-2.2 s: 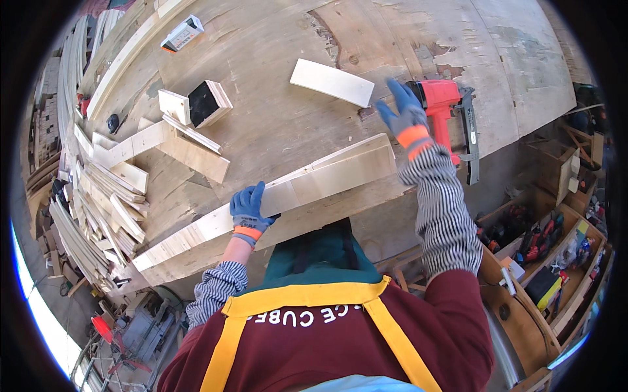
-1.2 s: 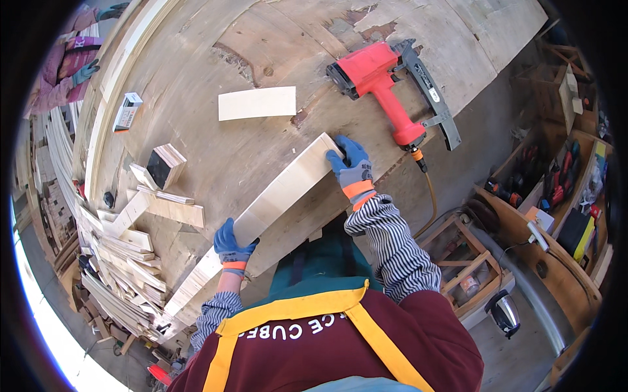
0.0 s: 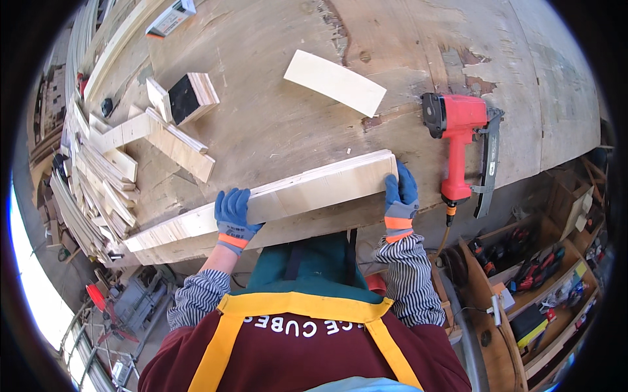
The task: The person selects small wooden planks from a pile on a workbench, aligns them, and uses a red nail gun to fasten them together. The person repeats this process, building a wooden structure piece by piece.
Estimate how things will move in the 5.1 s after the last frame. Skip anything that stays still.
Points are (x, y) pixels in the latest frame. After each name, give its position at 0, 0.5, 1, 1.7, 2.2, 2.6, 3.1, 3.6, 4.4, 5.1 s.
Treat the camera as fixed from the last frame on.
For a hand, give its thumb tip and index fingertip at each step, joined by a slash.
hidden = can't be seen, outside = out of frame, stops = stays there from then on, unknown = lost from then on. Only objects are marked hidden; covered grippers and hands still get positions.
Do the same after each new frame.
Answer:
long layered wooden plank: (260, 204) (252, 204) (238, 206) (231, 211) (237, 207) stops
black-topped wooden block: (192, 98) (192, 98) (192, 98) (267, 143) (283, 161) (283, 160) (283, 160) (283, 160) (278, 163) (275, 164)
short pale wooden plank: (336, 82) (336, 82) (336, 82) (336, 82) (336, 82) (330, 74) (310, 193) (304, 191) (306, 193) (309, 192)
left hand: (262, 215)/(248, 192) (269, 217)/(252, 182) (276, 209)/(262, 181) (283, 206)/(270, 178) (279, 210)/(265, 179) (276, 208)/(263, 178) (270, 200)/(264, 176) stops
right hand: (389, 178)/(395, 164) (396, 172)/(403, 159) (410, 159)/(430, 146) (296, 153)/(265, 109) (298, 159)/(281, 126) (353, 103)/(350, 62) (336, 202)/(314, 184) (327, 206)/(308, 180) (296, 159)/(279, 132) (323, 148)/(318, 122)

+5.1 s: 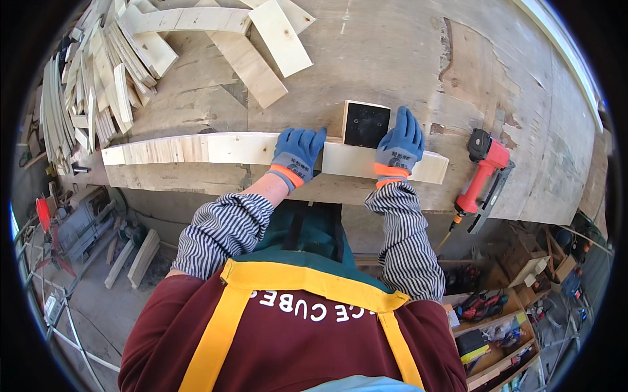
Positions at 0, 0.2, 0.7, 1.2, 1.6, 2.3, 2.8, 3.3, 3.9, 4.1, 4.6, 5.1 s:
long layered wooden plank: (278, 149) (276, 150) (261, 137) stops
short pale wooden plank: (365, 161) (364, 161) (338, 158) (338, 158) (339, 157) (365, 158) (365, 158) (365, 158) (365, 158) (365, 158) (357, 153) (355, 156)
left hand: (310, 156)/(320, 129) (315, 161)/(319, 129) (338, 150)/(333, 131) (337, 148)/(331, 135) (336, 148)/(331, 135) (399, 250)/(399, 230) (389, 319)/(384, 282) (391, 334)/(403, 316) (322, 212)/(319, 178) (342, 178)/(343, 132) (330, 167)/(335, 127) (337, 169)/(336, 129)
right hand: (393, 129)/(404, 108) (391, 130)/(401, 108) (390, 129)/(400, 107) (399, 134)/(407, 112) (391, 135)/(398, 113) (484, 132)/(482, 117) (432, 116)/(441, 106) (551, 137)/(549, 119) (480, 171)/(479, 165) (420, 204)/(430, 197) (402, 186)/(421, 171) (370, 117)/(386, 87)

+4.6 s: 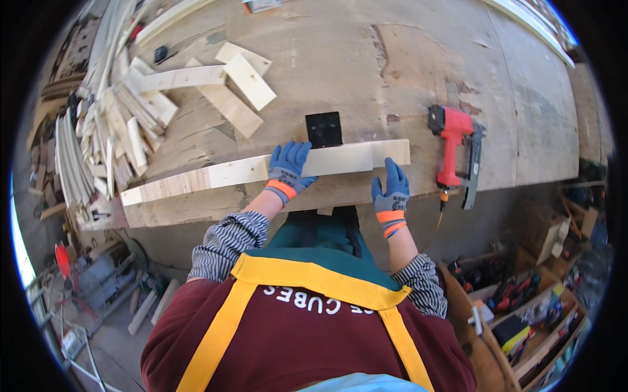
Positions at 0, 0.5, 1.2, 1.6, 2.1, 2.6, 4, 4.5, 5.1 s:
short pale wooden plank: (331, 160) (330, 162) (287, 170) (255, 96) (262, 100) stops
medium pale wooden plank: (182, 77) (182, 77) (182, 77) (182, 77) (182, 77) (182, 77) (209, 177) (216, 178) (222, 177)
left hand: (313, 178)/(308, 143) (318, 178)/(308, 144) (273, 195)/(249, 169) (281, 156)/(252, 122) (269, 165)/(245, 144) (216, 184)/(195, 171) (179, 190)/(171, 184) (180, 189)/(174, 184) (184, 189)/(178, 184)
right hand: (376, 178)/(388, 159) (333, 127)/(340, 99) (397, 150)/(407, 132) (402, 174)/(416, 157) (381, 156)/(392, 134) (253, 110)/(248, 84) (248, 165)/(244, 146) (239, 178)/(228, 166) (247, 180)/(235, 165)

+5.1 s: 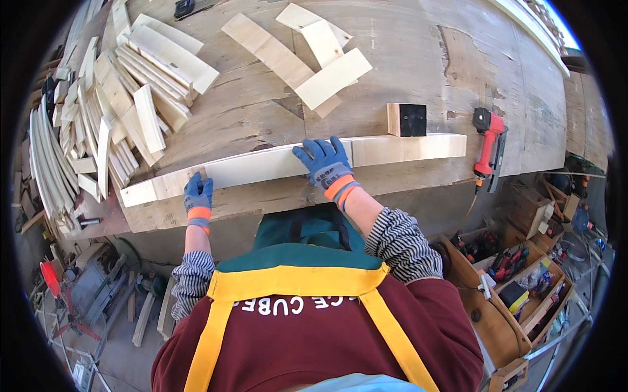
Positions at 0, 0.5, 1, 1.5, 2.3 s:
medium pale wooden plank: (275, 164) (293, 160) (268, 164) stops
medium tan wooden plank: (280, 61) (280, 61) (269, 53) (203, 19) (165, 186)
left hand: (209, 181)/(199, 174) (209, 185)/(192, 177) (227, 249)/(212, 243) (175, 237)/(166, 232) (139, 200)/(138, 196)
right hand: (310, 166)/(296, 149) (346, 159)/(353, 131) (287, 86)/(291, 55) (230, 71)/(221, 26) (183, 196)/(163, 174)

